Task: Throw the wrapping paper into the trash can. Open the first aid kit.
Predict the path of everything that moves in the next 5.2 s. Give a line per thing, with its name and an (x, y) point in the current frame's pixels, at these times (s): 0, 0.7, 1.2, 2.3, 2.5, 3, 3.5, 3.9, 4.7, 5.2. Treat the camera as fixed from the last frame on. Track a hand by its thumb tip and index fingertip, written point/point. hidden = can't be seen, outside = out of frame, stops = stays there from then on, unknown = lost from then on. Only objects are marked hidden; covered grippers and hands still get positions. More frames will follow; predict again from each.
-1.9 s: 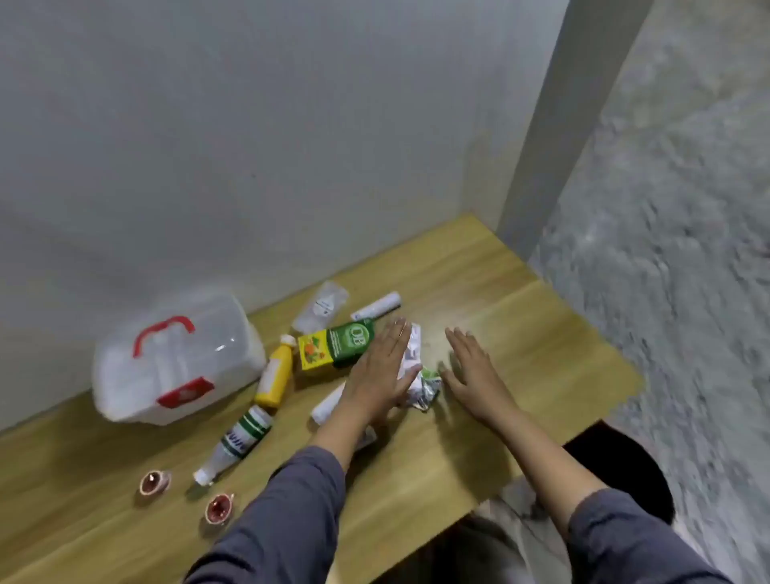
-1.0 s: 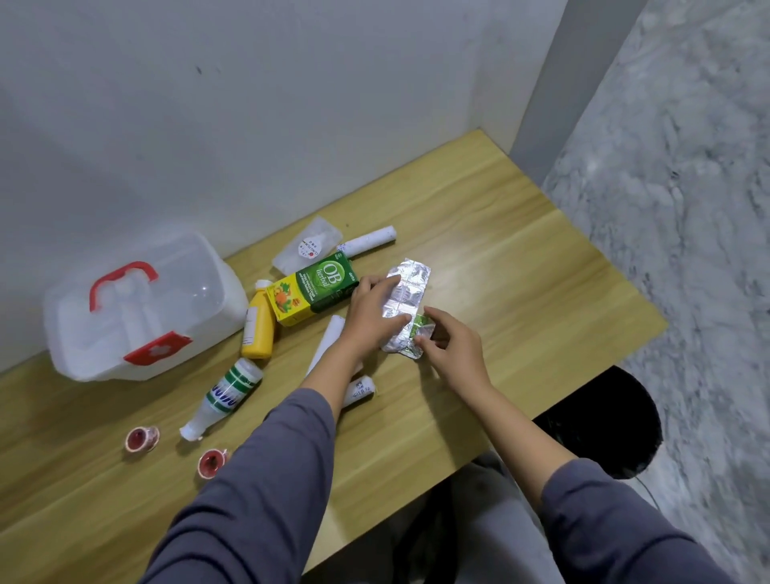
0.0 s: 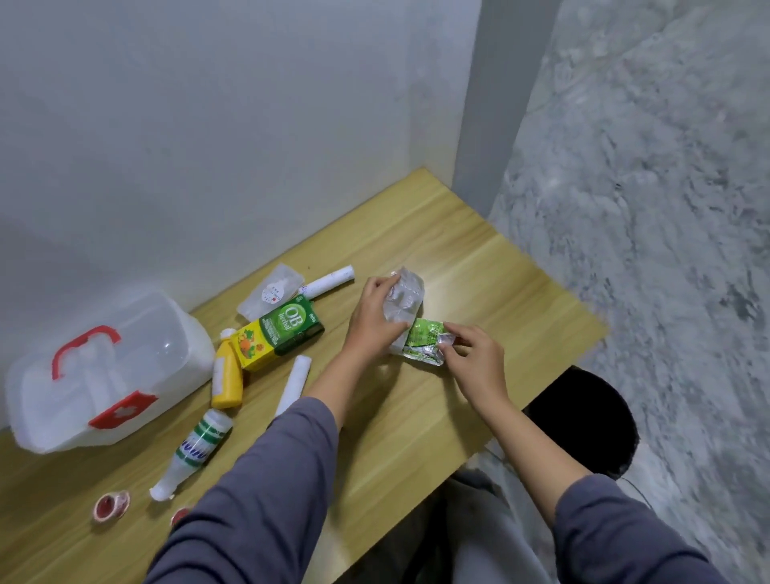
silver foil wrapper: (403, 303) (708, 353) (586, 406) (624, 420) hidden hidden hidden hidden hidden hidden
green and silver wrapper: (426, 341) (733, 403) (635, 438) (639, 431) hidden hidden hidden hidden hidden hidden
translucent first aid kit with red handle: (108, 374) (108, 374) (108, 374) (108, 374) (108, 374) (108, 374) (108, 374) (119, 392) (116, 411) (118, 402)
left hand: (406, 321)/(399, 276) (711, 366)/(719, 324) (605, 410)/(601, 380) (671, 282)/(648, 232) (543, 243)/(519, 196) (180, 310)/(142, 266) (107, 433)/(28, 390) (119, 418)/(32, 393) (123, 427)/outside (132, 426)/(50, 413)
right hand: (446, 344)/(444, 325) (759, 421)/outside (660, 451)/(668, 446) (721, 306)/(746, 286) (598, 257)/(616, 228) (245, 302)/(236, 262) (148, 409)/(113, 364) (149, 412)/(106, 387) (112, 421)/(92, 401) (36, 367)/(31, 357)

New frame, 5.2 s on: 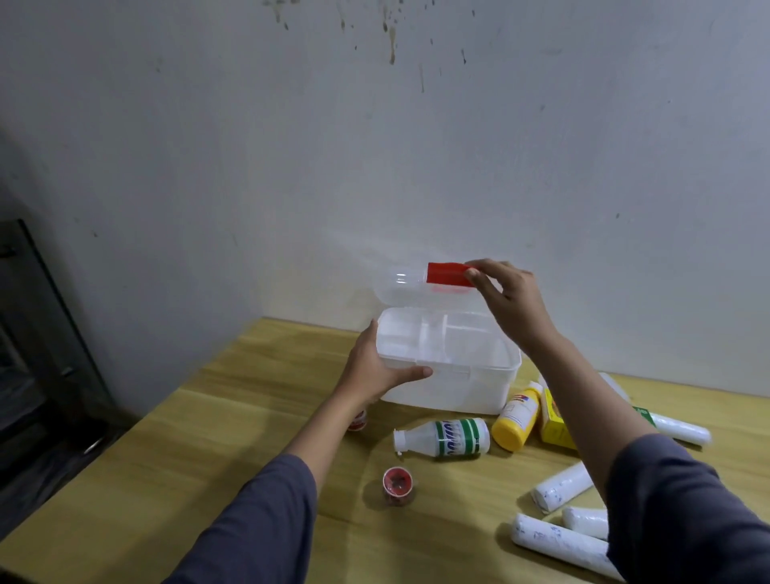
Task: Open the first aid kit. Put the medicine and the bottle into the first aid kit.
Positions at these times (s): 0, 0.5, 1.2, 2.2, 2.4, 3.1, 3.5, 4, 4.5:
translucent first aid kit with red handle: (448, 343) (441, 355) (443, 359) (437, 362) stops
green and yellow medicine box: (565, 423) (565, 423) (565, 423) (565, 423) (565, 423) (518, 355) (474, 359) (463, 365) (463, 367)
left hand: (430, 371)/(397, 322) (421, 372)/(383, 326) (419, 385)/(378, 334) (423, 390)/(387, 337) (429, 391)/(387, 340) (419, 392)/(387, 339) (420, 392)/(383, 343) (422, 392)/(374, 338) (421, 392)/(374, 339)
right hand: (470, 268)/(461, 267) (480, 231)/(491, 222) (503, 289)/(497, 288) (548, 342)/(554, 324) (576, 418)/(583, 380) (496, 357)/(511, 320) (456, 375)/(460, 330) (441, 382)/(439, 333) (465, 380)/(457, 340)

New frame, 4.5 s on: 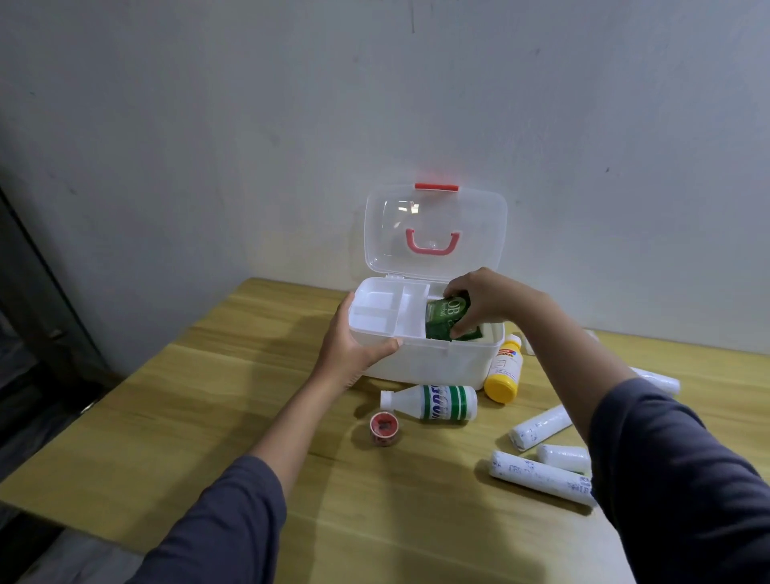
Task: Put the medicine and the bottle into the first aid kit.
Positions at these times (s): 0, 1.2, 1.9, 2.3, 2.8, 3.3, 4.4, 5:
small clear plastic case: (565, 347) (565, 347) (550, 337) (516, 283) (442, 313) (450, 315) (439, 322) (439, 322)
right hand: (450, 333)/(444, 295) (475, 298)/(473, 286) (527, 349)/(541, 321) (488, 300)/(500, 265) (428, 332)/(435, 297) (460, 334)/(445, 299) (456, 312)/(455, 297) (423, 416)/(424, 374)

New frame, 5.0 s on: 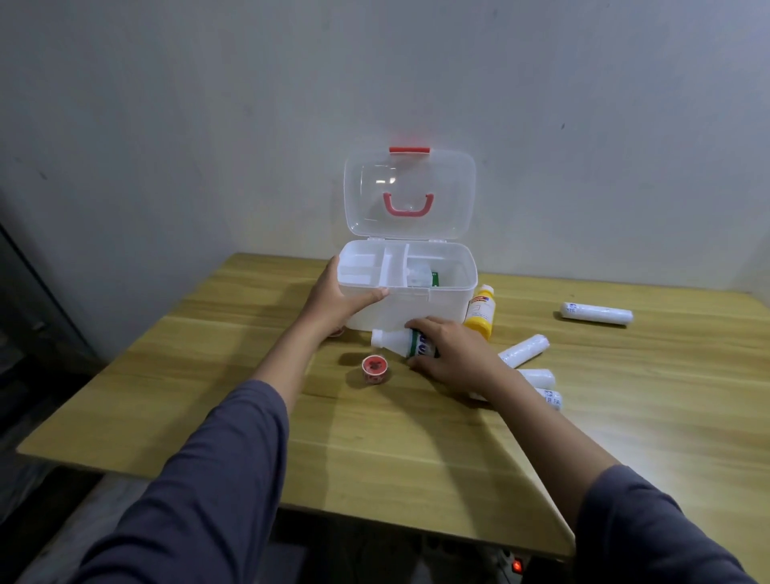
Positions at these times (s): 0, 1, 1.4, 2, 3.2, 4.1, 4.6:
white bottle with green label: (409, 342) (421, 270) stops
yellow bottle with white cap: (480, 313) (480, 313) (480, 313) (480, 315) (474, 232) (447, 276) (448, 280)
right hand: (409, 356)/(408, 321) (411, 280)/(429, 284) (412, 281)/(436, 289) (476, 301)/(490, 291) (467, 254)/(476, 236) (436, 273)/(447, 270) (440, 281)/(444, 265)

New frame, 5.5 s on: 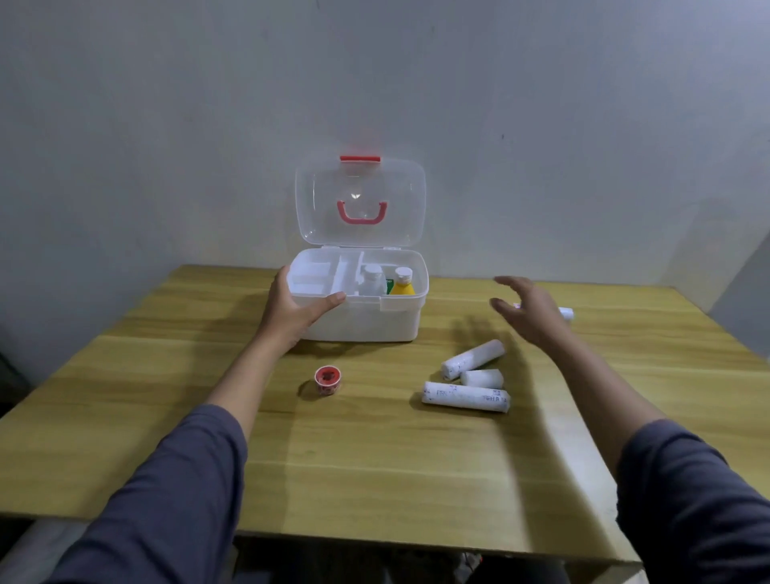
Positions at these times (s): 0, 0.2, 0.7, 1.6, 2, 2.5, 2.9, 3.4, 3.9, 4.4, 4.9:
white bandage roll: (561, 314) (539, 312) (473, 342) (469, 333) (456, 327) (453, 210) (417, 232) (413, 237) (412, 241) (419, 269) hidden
white bandage roll: (474, 359) (474, 359) (474, 359) (468, 346) (461, 335) (451, 232) (418, 246) (416, 253) (415, 256) (419, 278) hidden
right hand: (492, 301)/(496, 278) (519, 310)/(532, 297) (460, 324)/(457, 324) (464, 338)/(464, 323) (452, 345)/(451, 320) (443, 220)/(446, 211) (405, 248)/(412, 243) (401, 262)/(408, 245) (399, 268)/(405, 248) (416, 259)/(413, 251) (427, 406)/(438, 362)

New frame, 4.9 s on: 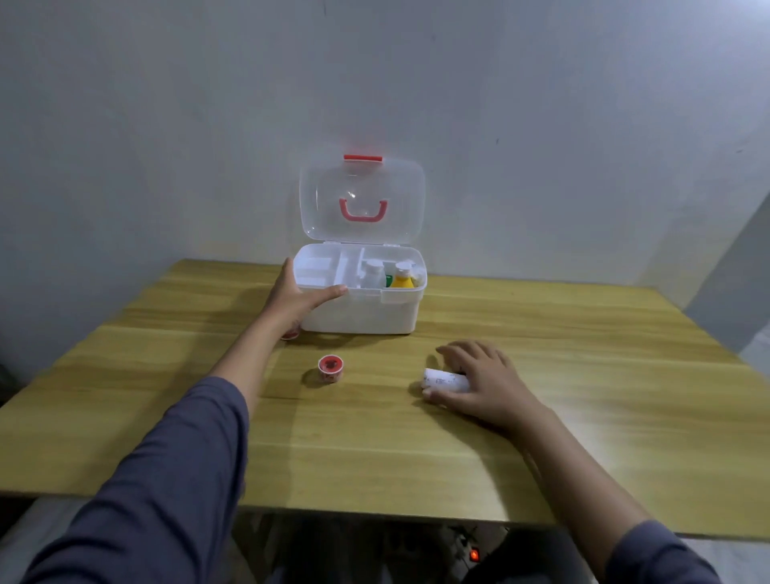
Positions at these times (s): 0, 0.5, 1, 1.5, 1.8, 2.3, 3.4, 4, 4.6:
long white bandage roll: (455, 383) (393, 358) (326, 229) (340, 242) (338, 256) (339, 252) (347, 270) stops
red and white tape roll: (331, 367) (331, 367) (331, 367) (331, 367) (331, 367) (331, 367) hidden hidden (371, 364)
red and white tape roll: (290, 332) (290, 332) (290, 332) (290, 332) (290, 332) (290, 332) (290, 332) (324, 346) (360, 360)
left hand: (344, 288)/(308, 257) (343, 288)/(312, 255) (339, 291)/(326, 257) (329, 296)/(313, 262) (329, 295)/(313, 261) (323, 293)/(310, 257) (314, 291)/(313, 259) (312, 295)/(314, 260) (321, 291)/(318, 261)
right hand: (427, 392)/(435, 352) (379, 362)/(388, 357) (312, 223)/(317, 240) (331, 246)/(339, 231) (340, 262)/(333, 245) (349, 273)/(340, 281) (302, 368)/(298, 340) (308, 352)/(300, 337) (354, 362)/(351, 354)

